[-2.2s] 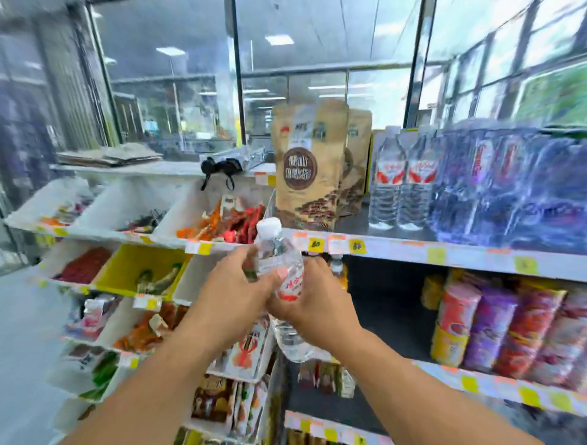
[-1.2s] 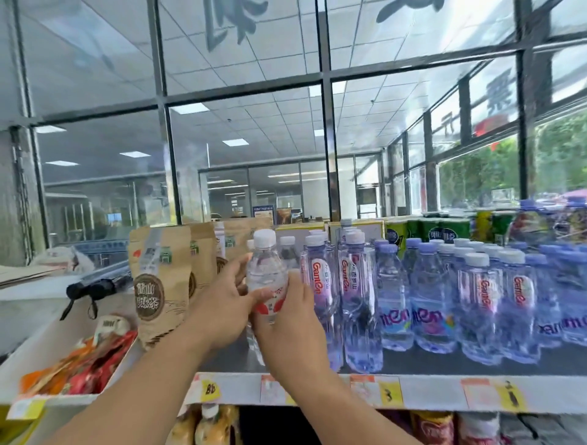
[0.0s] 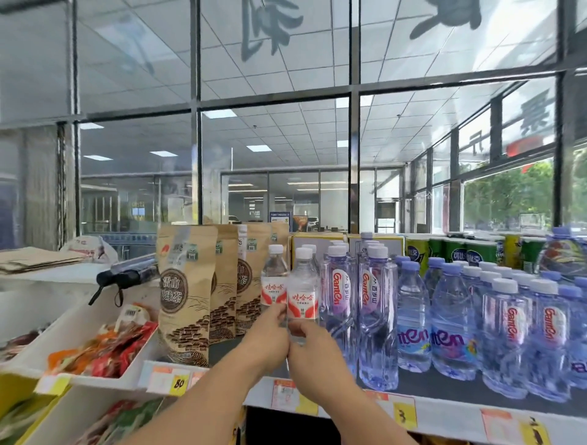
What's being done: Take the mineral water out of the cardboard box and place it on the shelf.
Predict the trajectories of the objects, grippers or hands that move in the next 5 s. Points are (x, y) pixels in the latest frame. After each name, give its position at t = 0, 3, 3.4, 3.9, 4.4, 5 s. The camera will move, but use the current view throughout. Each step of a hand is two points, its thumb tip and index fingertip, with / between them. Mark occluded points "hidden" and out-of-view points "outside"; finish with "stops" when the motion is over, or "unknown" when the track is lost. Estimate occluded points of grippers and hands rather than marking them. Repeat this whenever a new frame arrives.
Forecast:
clear water bottle with red and white label: hidden outside outside outside (73, 433) (177, 323)
left hand: (275, 343)/(286, 307) outside outside outside outside (144, 364)/(131, 322)
right hand: (285, 334)/(286, 318) outside outside outside outside (90, 345)/(136, 313)

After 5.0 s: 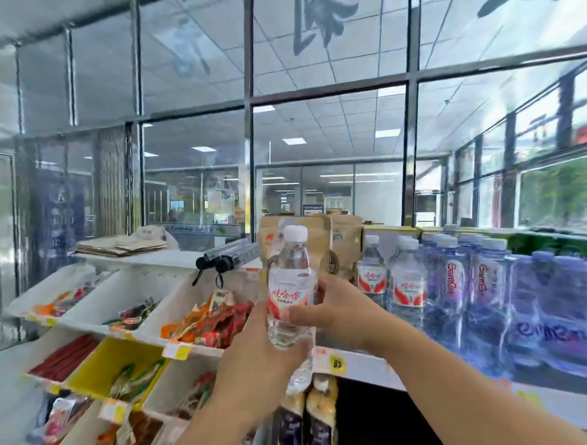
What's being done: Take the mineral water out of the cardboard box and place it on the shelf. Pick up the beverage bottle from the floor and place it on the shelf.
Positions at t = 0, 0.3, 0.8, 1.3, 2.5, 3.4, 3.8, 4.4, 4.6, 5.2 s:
clear water bottle with red and white label: (293, 303) (349, 289) (358, 297) (356, 296) (374, 304) (374, 304) hidden hidden hidden hidden
left hand: (311, 334)/(288, 298) (375, 310)/(351, 285) (394, 312)/(366, 295) (392, 321)/(362, 300) (404, 341)/(393, 320) outside outside outside outside outside
right hand: (271, 314)/(285, 291) (367, 281)/(373, 260) (410, 280)/(406, 271) (425, 297)/(420, 293) (406, 341)/(404, 337) outside outside outside outside outside

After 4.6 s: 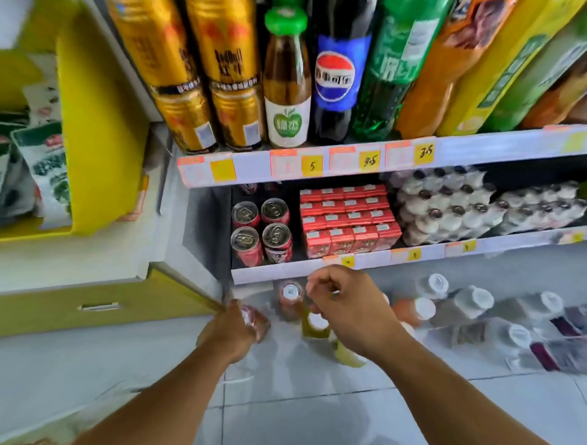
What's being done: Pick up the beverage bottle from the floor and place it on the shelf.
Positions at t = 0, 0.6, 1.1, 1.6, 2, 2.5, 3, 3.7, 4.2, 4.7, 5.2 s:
gold and red Dongpeng energy drink bottle: (254, 322) (252, 325) (184, 151) hidden hidden hidden hidden hidden hidden outside outside
gold and red Dongpeng energy drink bottle: (290, 299) (290, 299) (290, 299) (290, 299) (290, 299) (290, 299) (290, 299) (290, 299) (281, 306) (233, 159) hidden
left hand: (258, 329)/(236, 299) (268, 332)/(243, 306) (155, 129)/(145, 34) unknown
right hand: (312, 283)/(307, 294) (311, 276)/(299, 285) (223, 140)/(210, 110) unknown

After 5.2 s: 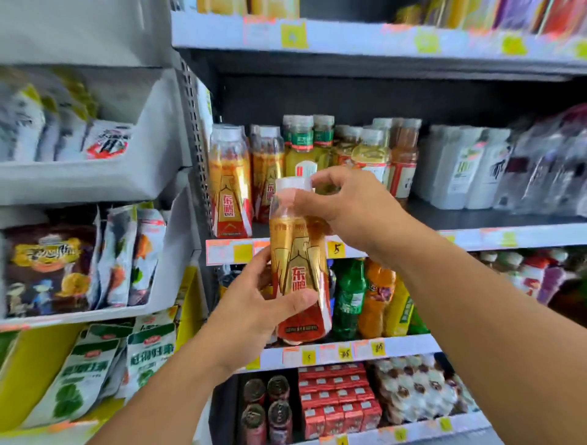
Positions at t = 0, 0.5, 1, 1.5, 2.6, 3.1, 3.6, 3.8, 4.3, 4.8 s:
gold and red Dongpeng energy drink bottle: (299, 261) (287, 183) (273, 186) (267, 188) stops
yellow tea bottle with green neck band: outside outside outside outside outside (333, 310) (347, 247) (340, 197) (311, 181) (304, 183)
left hand: (312, 300)/(297, 249) (277, 218)/(253, 185) (260, 246)/(254, 216) (308, 372)/(310, 370) outside (346, 382)/(337, 332) (366, 306)/(346, 267) (348, 243)/(336, 212) (288, 263)/(272, 233) (321, 343)/(314, 331)
right hand: (278, 193)/(300, 189) (271, 184)/(284, 176) (258, 185)/(270, 179) (296, 298)/(299, 310) outside/(313, 435) (337, 262)/(351, 234) (333, 230)/(352, 199) (318, 206)/(355, 162) (294, 186)/(325, 152) (324, 257)/(326, 266)

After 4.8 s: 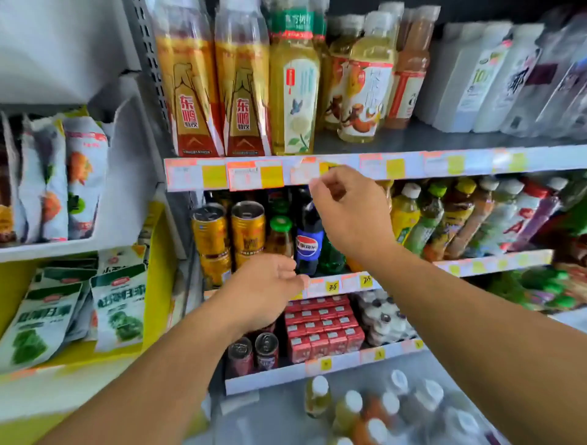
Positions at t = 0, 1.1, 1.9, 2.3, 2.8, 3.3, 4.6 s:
Cha Pi tea bottle with illustrated white label: (317, 396) (313, 389) (362, 165) (385, 104) (377, 100) (364, 113) (364, 113)
pale yellow C100 drink bottle: outside outside outside outside outside outside (342, 333)
left hand: (310, 276)/(302, 265) (298, 388)/(294, 385) (416, 208)/(386, 168) (405, 154)/(377, 116) (356, 185)/(332, 146) (363, 294)/(349, 295) (342, 384)/(344, 348)
right hand: (315, 176)/(317, 189) (314, 380)/(314, 363) (389, 103)/(403, 75) (385, 98)/(410, 82) (371, 93)/(398, 82) (359, 224)/(365, 234) (354, 309)/(365, 282)

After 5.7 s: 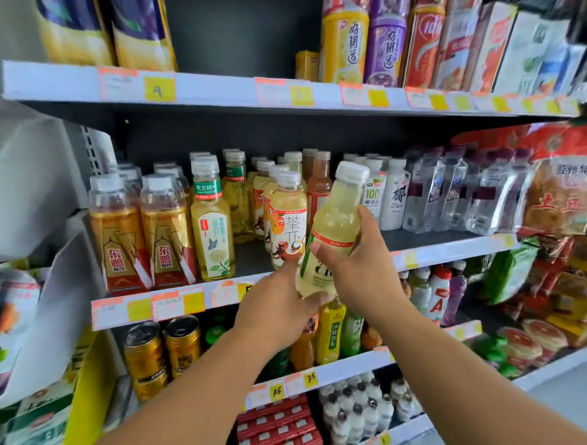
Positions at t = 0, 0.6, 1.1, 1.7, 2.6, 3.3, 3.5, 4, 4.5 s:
pale yellow C100 drink bottle: (331, 231) (322, 210) (310, 205) (309, 196) stops
pale yellow C100 drink bottle: outside outside outside outside outside (304, 325) (314, 302) (341, 217) (320, 214)
left hand: (329, 292)/(306, 258) (282, 309)/(272, 273) (281, 310)/(273, 269) outside/(278, 442) outside (328, 401)/(309, 352) (342, 377)/(319, 331) (304, 307)/(271, 264) (288, 311)/(271, 266)
right hand: (315, 241)/(344, 203) (310, 216)/(328, 187) (305, 213)/(320, 178) (319, 432)/(317, 437) outside (297, 270)/(314, 259) (305, 271)/(319, 251) (326, 232)/(357, 183) (311, 227)/(329, 191)

